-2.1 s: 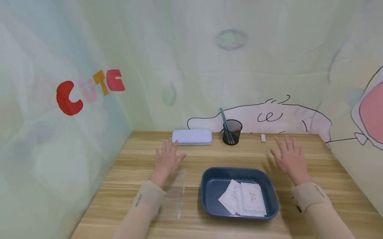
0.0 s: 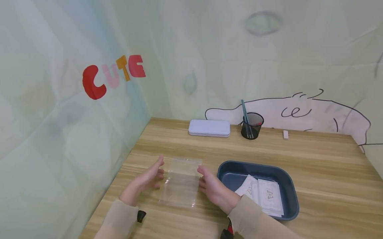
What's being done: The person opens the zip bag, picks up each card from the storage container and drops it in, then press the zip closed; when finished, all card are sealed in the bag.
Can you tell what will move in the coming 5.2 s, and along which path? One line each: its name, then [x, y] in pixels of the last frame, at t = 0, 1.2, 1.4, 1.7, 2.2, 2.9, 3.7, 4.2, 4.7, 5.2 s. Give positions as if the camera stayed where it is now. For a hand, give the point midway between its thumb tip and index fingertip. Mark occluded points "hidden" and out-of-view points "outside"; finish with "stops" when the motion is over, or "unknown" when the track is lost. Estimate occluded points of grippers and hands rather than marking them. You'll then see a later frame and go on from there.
clear plastic zip bag: [181, 183] [180, 191] [181, 186] [193, 173] [207, 159] [213, 149] [222, 146] [222, 153] [226, 157] [227, 166]
left hand: [157, 159] [164, 172] [167, 166] [173, 156] [186, 145] [204, 138] [224, 157] [225, 163] [223, 164] [222, 166]
right hand: [192, 167] [181, 176] [184, 171] [194, 159] [224, 146] [227, 156] [230, 159] [228, 166] stops

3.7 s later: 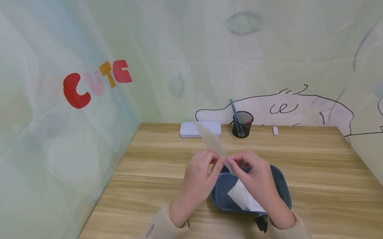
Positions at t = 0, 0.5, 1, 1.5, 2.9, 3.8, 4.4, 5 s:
clear plastic zip bag: [212, 147] [213, 154] [217, 158] [218, 168] [217, 167] [209, 158] [203, 166] [202, 168]
left hand: [214, 158] [216, 164] [215, 166] [213, 168] [212, 165] [223, 176] [220, 172] [221, 169]
right hand: [221, 160] [219, 168] [218, 167] [218, 166] [219, 160] [216, 168] [208, 172] [208, 170]

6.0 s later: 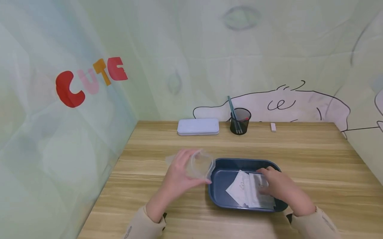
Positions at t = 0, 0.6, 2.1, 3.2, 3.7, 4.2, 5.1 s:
clear plastic zip bag: [192, 165] [190, 173] [189, 173] [186, 173] [185, 172] [189, 175] [190, 176]
white butterfly card: [261, 191] [257, 190] [255, 179] [223, 171] [217, 173] [207, 177] [189, 179]
left hand: [199, 166] [197, 173] [197, 173] [200, 172] [201, 173] [205, 175] [205, 173]
right hand: [248, 180] [244, 183] [246, 170] [228, 168] [220, 171] [207, 173] [203, 178]

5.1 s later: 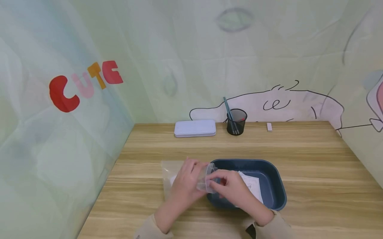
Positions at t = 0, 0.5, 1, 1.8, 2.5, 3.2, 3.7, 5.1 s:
clear plastic zip bag: [187, 178] [183, 171] [183, 170] [184, 171] [185, 170] [182, 172] [181, 172] [185, 172]
white butterfly card: [251, 190] [251, 190] [248, 191] [246, 183] [234, 162] [221, 170] [212, 175] [193, 178]
left hand: [202, 175] [192, 169] [192, 168] [193, 169] [194, 169] [195, 169] [196, 169] [201, 171]
right hand: [200, 179] [240, 182] [242, 185] [243, 175] [240, 164] [227, 169] [216, 171] [194, 175]

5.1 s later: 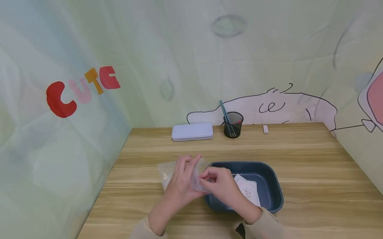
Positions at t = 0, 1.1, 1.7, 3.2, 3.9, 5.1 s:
white butterfly card: [248, 194] [248, 194] [244, 193] [232, 162] [213, 165] [192, 174]
left hand: [198, 173] [190, 170] [189, 170] [190, 170] [190, 169] [193, 171]
right hand: [191, 178] [234, 181] [239, 189] [240, 159] [224, 165] [193, 174]

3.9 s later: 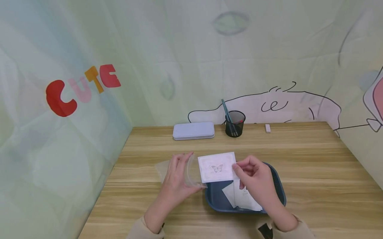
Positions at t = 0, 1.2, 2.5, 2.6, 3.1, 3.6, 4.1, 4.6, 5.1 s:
white butterfly card: [217, 168] [195, 176] hidden hidden hidden hidden hidden hidden hidden
white butterfly card: [245, 193] [245, 193] [245, 193] [245, 193] [245, 193] [246, 191] [245, 191] [244, 190] [236, 171]
right hand: [226, 165] [195, 174] [238, 178] [240, 185] [237, 189] [239, 185] [242, 178] [241, 179] [241, 165]

